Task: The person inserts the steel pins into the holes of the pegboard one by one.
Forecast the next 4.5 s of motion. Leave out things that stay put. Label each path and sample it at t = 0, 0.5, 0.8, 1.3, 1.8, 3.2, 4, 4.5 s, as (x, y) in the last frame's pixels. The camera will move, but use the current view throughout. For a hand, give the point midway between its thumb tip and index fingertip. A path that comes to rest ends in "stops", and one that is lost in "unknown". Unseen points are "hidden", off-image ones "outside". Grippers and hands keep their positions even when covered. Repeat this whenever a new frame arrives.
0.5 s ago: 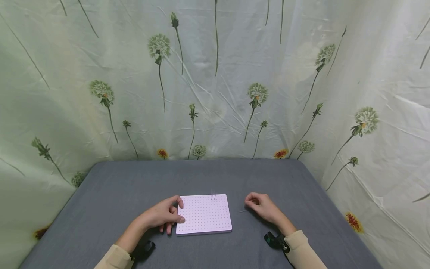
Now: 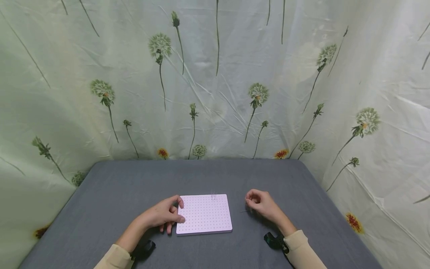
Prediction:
steel pin: (246, 199) (239, 194) (232, 191) (221, 196) (213, 199) stops
right hand: (244, 203) (237, 197) (231, 195) (219, 197) (212, 199) (211, 201) (233, 189) (246, 193)

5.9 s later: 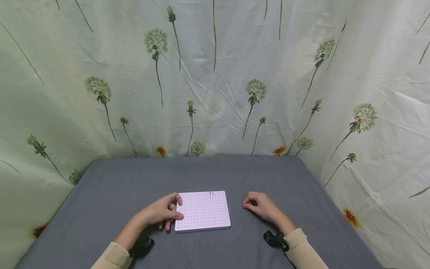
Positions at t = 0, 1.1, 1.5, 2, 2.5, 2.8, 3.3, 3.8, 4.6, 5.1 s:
steel pin: (242, 207) (242, 208) (244, 206) (244, 205) (243, 196) (244, 196) (239, 194) (227, 187) (214, 192) (213, 194)
right hand: (241, 208) (243, 209) (244, 209) (244, 208) (243, 200) (243, 198) (238, 194) (226, 189) (214, 193) (213, 194)

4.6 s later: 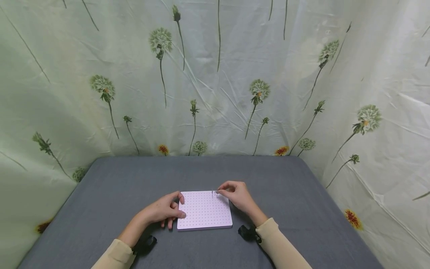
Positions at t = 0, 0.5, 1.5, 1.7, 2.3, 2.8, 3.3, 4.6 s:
right hand: (216, 192) (215, 193) (222, 191) (232, 191) (246, 204) (247, 207) (249, 206) (251, 200)

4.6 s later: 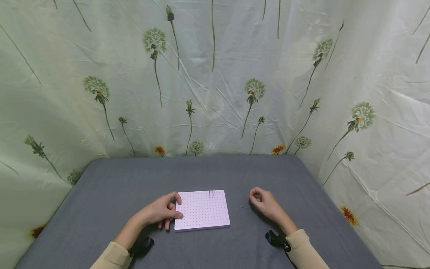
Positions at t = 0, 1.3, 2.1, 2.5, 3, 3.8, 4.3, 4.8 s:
steel pin: (250, 196) (221, 191) (212, 196) stops
right hand: (248, 199) (219, 192) (211, 196) (210, 196) (210, 197) (217, 193) (247, 187) (244, 203)

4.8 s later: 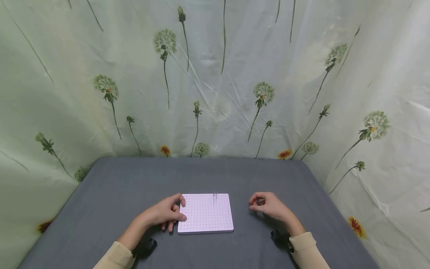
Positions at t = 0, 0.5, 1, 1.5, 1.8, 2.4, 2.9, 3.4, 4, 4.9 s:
steel pin: hidden (247, 212) (248, 212) (248, 212) (247, 209) (240, 197) (222, 197) (218, 196) (217, 200) hidden
right hand: (249, 208) (248, 214) (249, 215) (250, 215) (248, 212) (238, 199) (221, 198) (216, 199) (217, 201) unknown

